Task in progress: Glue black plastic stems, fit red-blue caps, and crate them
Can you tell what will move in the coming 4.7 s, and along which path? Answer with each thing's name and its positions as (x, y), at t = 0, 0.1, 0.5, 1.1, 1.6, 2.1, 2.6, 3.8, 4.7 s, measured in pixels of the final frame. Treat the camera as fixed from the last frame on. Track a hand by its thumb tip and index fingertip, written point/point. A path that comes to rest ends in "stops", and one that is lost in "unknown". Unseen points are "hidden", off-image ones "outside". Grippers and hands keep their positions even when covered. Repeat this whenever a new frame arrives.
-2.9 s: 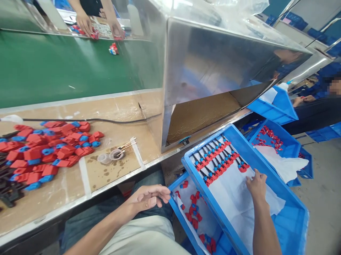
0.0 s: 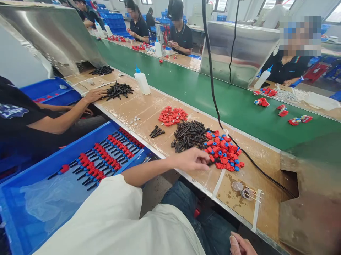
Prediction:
black plastic stem: (212, 162) (219, 189) (222, 224) (227, 224) (227, 212) (228, 207) (229, 205) (233, 213) (228, 213)
thin wooden glue swab: hidden hidden hidden (252, 199) (253, 197) (254, 198) (255, 200) (249, 213) (237, 215)
left hand: (210, 172)/(206, 168) (217, 199)/(211, 191) (222, 247)/(214, 227) (230, 227)/(227, 231) (232, 211)/(228, 216) (232, 207)/(231, 210) (234, 204)/(233, 208) (240, 214)/(239, 217) (234, 215)/(235, 223)

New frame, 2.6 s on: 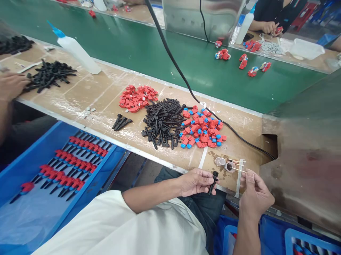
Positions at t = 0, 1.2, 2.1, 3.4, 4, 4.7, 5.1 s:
black plastic stem: (213, 182) (215, 190) (210, 193) (208, 188) (193, 178) (176, 162) (170, 161)
red-blue plastic cap: hidden hidden hidden hidden hidden (208, 145) (194, 159)
thin wooden glue swab: (239, 170) (231, 187) (217, 195) (247, 174) hidden hidden hidden
left hand: (217, 181)/(217, 184) (220, 192)/(223, 191) (214, 196)/(218, 198) (208, 189)/(215, 190) (191, 178)/(199, 177) (175, 160)/(181, 159) (169, 159)/(175, 157)
right hand: (248, 171)/(246, 171) (239, 193)/(235, 187) (222, 205)/(209, 194) (255, 179)/(251, 174) (239, 162)/(237, 155) (203, 145)/(206, 140) (196, 164)/(197, 155)

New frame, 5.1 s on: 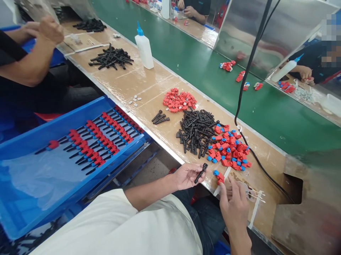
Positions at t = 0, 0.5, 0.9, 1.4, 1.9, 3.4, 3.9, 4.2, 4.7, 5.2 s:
black plastic stem: (201, 173) (202, 176) (205, 179) (210, 186) (216, 205) (218, 206) (217, 206) (218, 206) (220, 223) (212, 236)
red-blue plastic cap: (220, 177) (215, 179) (221, 189) (222, 203) (230, 208) (224, 206) (221, 205) (220, 215) (218, 232) (210, 245)
left hand: (201, 170)/(206, 170) (203, 173)/(206, 173) (208, 177)/(210, 177) (214, 185)/(213, 183) (221, 204)/(220, 204) (224, 214)/(214, 206) (222, 213)/(211, 205) (220, 211)/(213, 206) (213, 235)/(214, 215) (205, 246)/(208, 230)
right hand: (221, 184)/(224, 175) (214, 180)/(217, 181) (223, 193)/(222, 182) (222, 213)/(222, 199) (234, 210)/(232, 196) (224, 210)/(225, 199) (222, 209)/(223, 199) (218, 223)/(225, 203) (215, 231)/(221, 224) (209, 243)/(211, 243)

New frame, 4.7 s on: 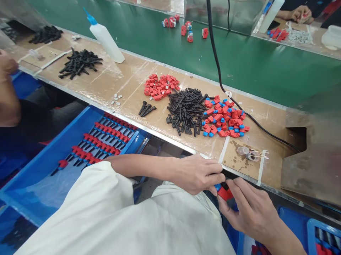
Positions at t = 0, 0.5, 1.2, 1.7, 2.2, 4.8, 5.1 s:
black plastic stem: (224, 185) (219, 197) (224, 182) outside outside hidden hidden
red-blue plastic cap: (223, 192) (218, 205) (230, 199) outside outside hidden hidden
left hand: (218, 195)/(218, 180) (212, 206)/(215, 194) (228, 185)/(234, 192) (278, 254)/(288, 252) outside (234, 160)/(238, 157) (230, 169)/(234, 162)
right hand: (220, 192)/(224, 185) (216, 203)/(218, 202) (234, 193)/(218, 195) outside outside (244, 198)/(228, 190) (226, 180)/(215, 185)

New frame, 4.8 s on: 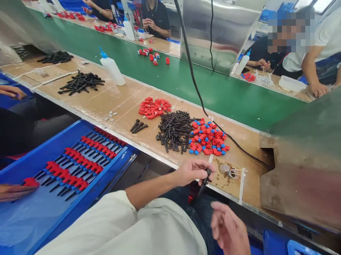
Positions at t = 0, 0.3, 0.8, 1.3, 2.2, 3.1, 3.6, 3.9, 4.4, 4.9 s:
thin wooden glue swab: hidden hidden hidden (237, 173) (241, 175) (235, 187) (224, 191) (230, 190) (224, 192) (241, 186)
black plastic stem: (205, 182) (205, 189) (208, 191) (208, 182) (217, 183) (220, 190) (217, 190) (216, 194) (214, 193) (212, 190)
left hand: (207, 174)/(214, 173) (207, 183)/(212, 178) (210, 188)/(215, 188) (211, 179)/(212, 182) (221, 180)/(221, 182) (225, 184)/(224, 189) (221, 184)/(221, 190) (222, 190)/(219, 193) (218, 187)/(220, 193) (215, 185)/(217, 190)
right hand: (219, 213)/(207, 208) (203, 196)/(195, 202) (199, 199)/(198, 214) (240, 172)/(241, 172) (248, 174)/(248, 178) (242, 187)/(240, 185) (231, 201)/(222, 195) (238, 195)/(234, 188) (232, 202)/(229, 194) (248, 189)/(246, 186)

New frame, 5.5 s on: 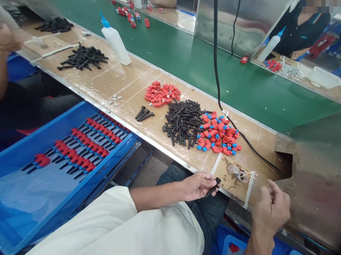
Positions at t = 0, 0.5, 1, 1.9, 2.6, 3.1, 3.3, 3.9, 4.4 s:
black plastic stem: (213, 187) (195, 168) (196, 169) (194, 168) (196, 171) (201, 179) (204, 180) (204, 183) (212, 189)
red-blue plastic cap: hidden (217, 148) (216, 151) (215, 172) (215, 183) (216, 181) (214, 180) (211, 184) (212, 196)
left hand: (219, 183)/(219, 185) (198, 164)/(199, 163) (198, 164)/(200, 164) (198, 163)/(200, 162) (201, 166)/(200, 165) (206, 176)/(204, 175) (208, 180)/(207, 179) (209, 187)/(204, 183) (215, 193)/(210, 190)
right hand: (266, 186)/(265, 178) (213, 148)/(217, 146) (212, 151)/(217, 149) (219, 168)/(212, 167) (223, 181)/(219, 178) (216, 182)/(215, 175) (214, 183)/(213, 175) (211, 186)/(212, 180) (208, 201)/(212, 184)

